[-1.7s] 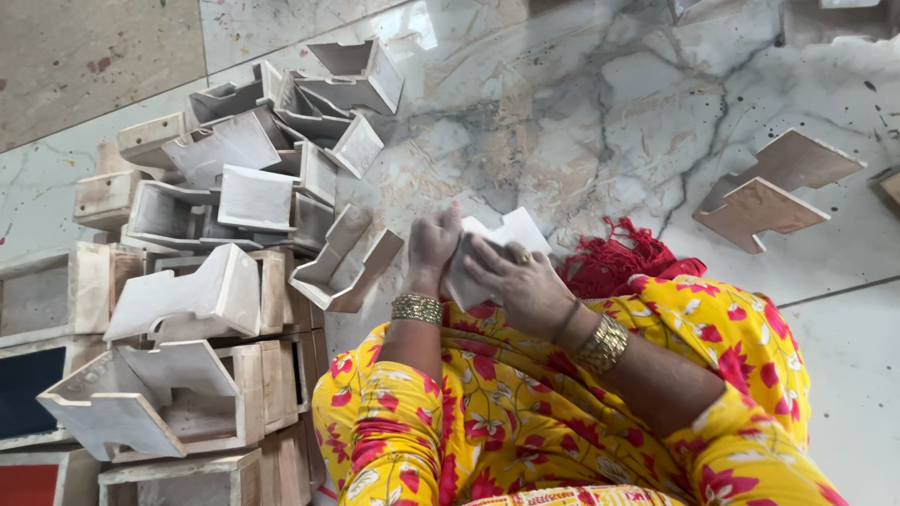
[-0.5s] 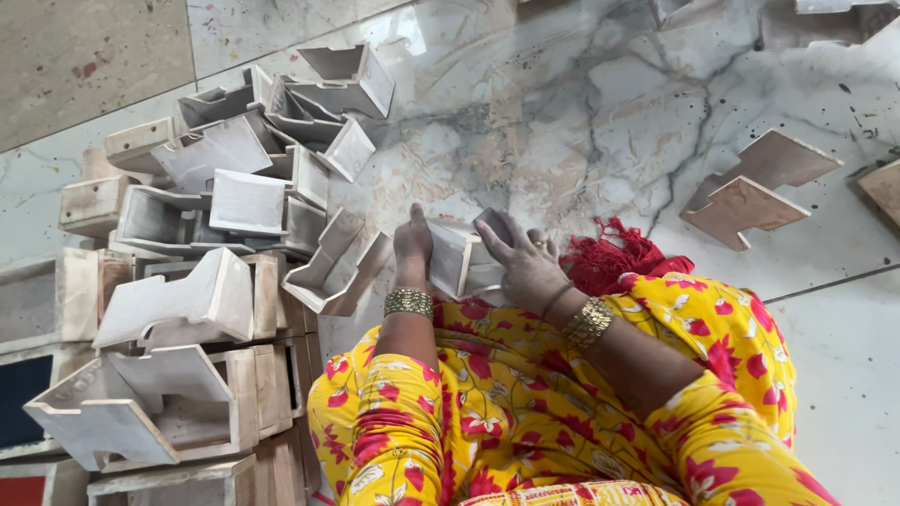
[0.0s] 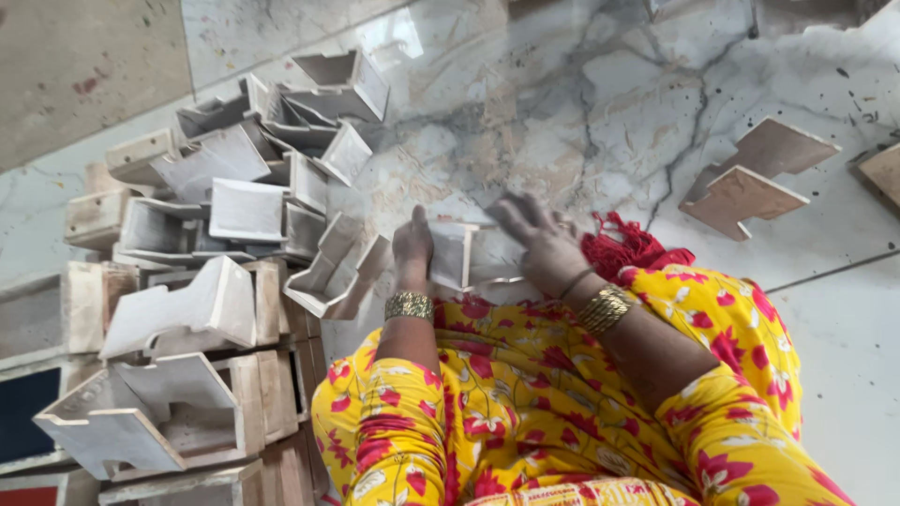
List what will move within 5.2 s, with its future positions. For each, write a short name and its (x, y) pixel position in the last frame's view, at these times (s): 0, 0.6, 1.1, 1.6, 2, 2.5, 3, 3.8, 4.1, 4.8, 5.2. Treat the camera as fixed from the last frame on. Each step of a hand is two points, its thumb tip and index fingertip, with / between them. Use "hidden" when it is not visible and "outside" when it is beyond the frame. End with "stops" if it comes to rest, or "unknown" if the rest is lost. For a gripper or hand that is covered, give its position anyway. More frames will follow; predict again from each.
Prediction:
white U-shaped wooden holder: (468, 254) (478, 251) (478, 240) (466, 241) (466, 250) (471, 253) (462, 237) (476, 226) (482, 223) (496, 220) (495, 225)
small dark piece of sandpaper: (506, 211) (492, 272) (524, 207) (476, 224) (480, 217) (497, 199) (482, 243) (489, 261) (501, 241) (529, 193) (519, 192)
left hand: (417, 204)/(426, 223) (425, 203)/(432, 226) (421, 198)/(427, 224) (427, 201)/(433, 224) (433, 203)/(434, 225) (433, 201)/(435, 224) (406, 197)/(414, 224) (422, 200)/(429, 210) (435, 207)/(434, 219) (492, 247)/(460, 218) (488, 265)/(460, 228)
right hand: (543, 258)/(499, 210) (528, 304)/(483, 268) (535, 251)/(517, 205) (497, 292)/(471, 247) (510, 266)/(476, 224) (528, 256)/(498, 200) (495, 298)/(484, 248) (496, 291)/(481, 273) (491, 272)/(492, 264) (491, 240)/(496, 213) (485, 242)/(482, 222)

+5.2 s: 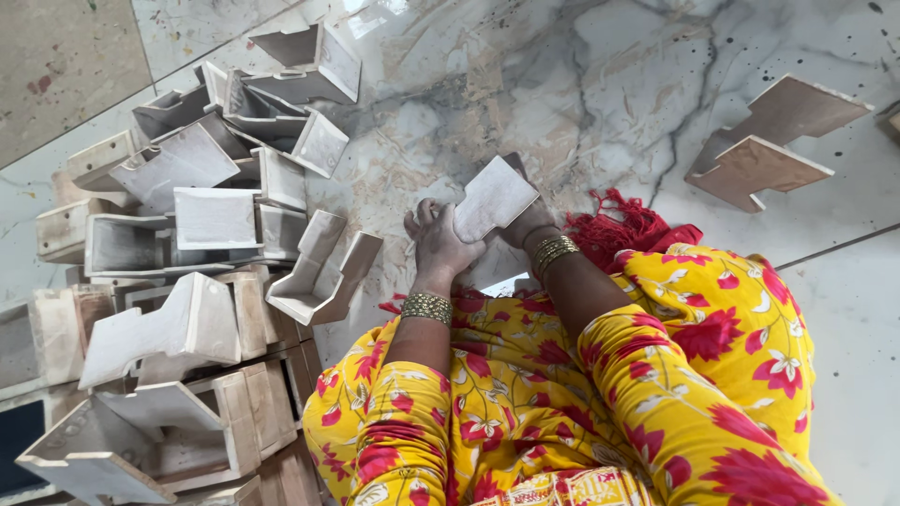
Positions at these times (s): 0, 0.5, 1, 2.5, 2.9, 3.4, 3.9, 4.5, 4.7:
white U-shaped wooden holder: (489, 202) (495, 212) (494, 220) (475, 202) (456, 221) (467, 213) stops
small dark piece of sandpaper: (513, 164) (519, 172) hidden (505, 257) (495, 257) (462, 216) (454, 203) (469, 214) (465, 216)
left hand: (484, 246)/(454, 208) (482, 251)/(460, 210) (473, 254)/(464, 212) (464, 235)/(432, 188) (409, 224)/(387, 199) (454, 227)/(434, 192) (462, 236)/(453, 206) (457, 234)/(448, 208) (454, 237)/(445, 210)
right hand: (481, 221)/(477, 199) (488, 220)/(485, 200) (473, 264)/(478, 256) (514, 248)/(503, 230) (506, 260)/(487, 245) (482, 272)/(472, 254) (444, 234)/(441, 216) (450, 255)/(447, 219) (463, 274)/(451, 242)

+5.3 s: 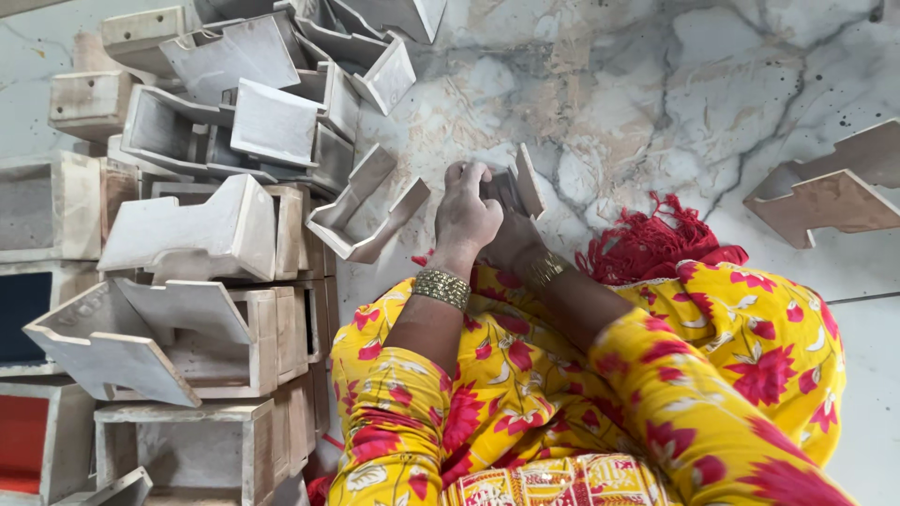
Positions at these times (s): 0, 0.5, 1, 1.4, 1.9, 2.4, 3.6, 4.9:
white U-shaped wooden holder: (512, 183) (478, 185) (486, 192) (498, 193) (502, 186) (510, 188) (498, 197) (476, 188)
small dark piece of sandpaper: (502, 188) (541, 245) (526, 230) (514, 217) (499, 201) (497, 189) (494, 221) (564, 203)
left hand: (485, 202)/(486, 175) (461, 190)/(446, 164) (464, 177)/(445, 153) (485, 172)/(457, 161) (481, 184)/(460, 167) (480, 191)/(467, 173) (475, 199)/(458, 177) (438, 151)/(429, 163)
right hand: (472, 229)/(471, 194) (533, 275)/(536, 252) (549, 253)/(546, 225) (526, 246)/(526, 240) (507, 248)/(494, 221) (468, 235)/(469, 195) (478, 245)/(465, 210) (573, 229)/(570, 189)

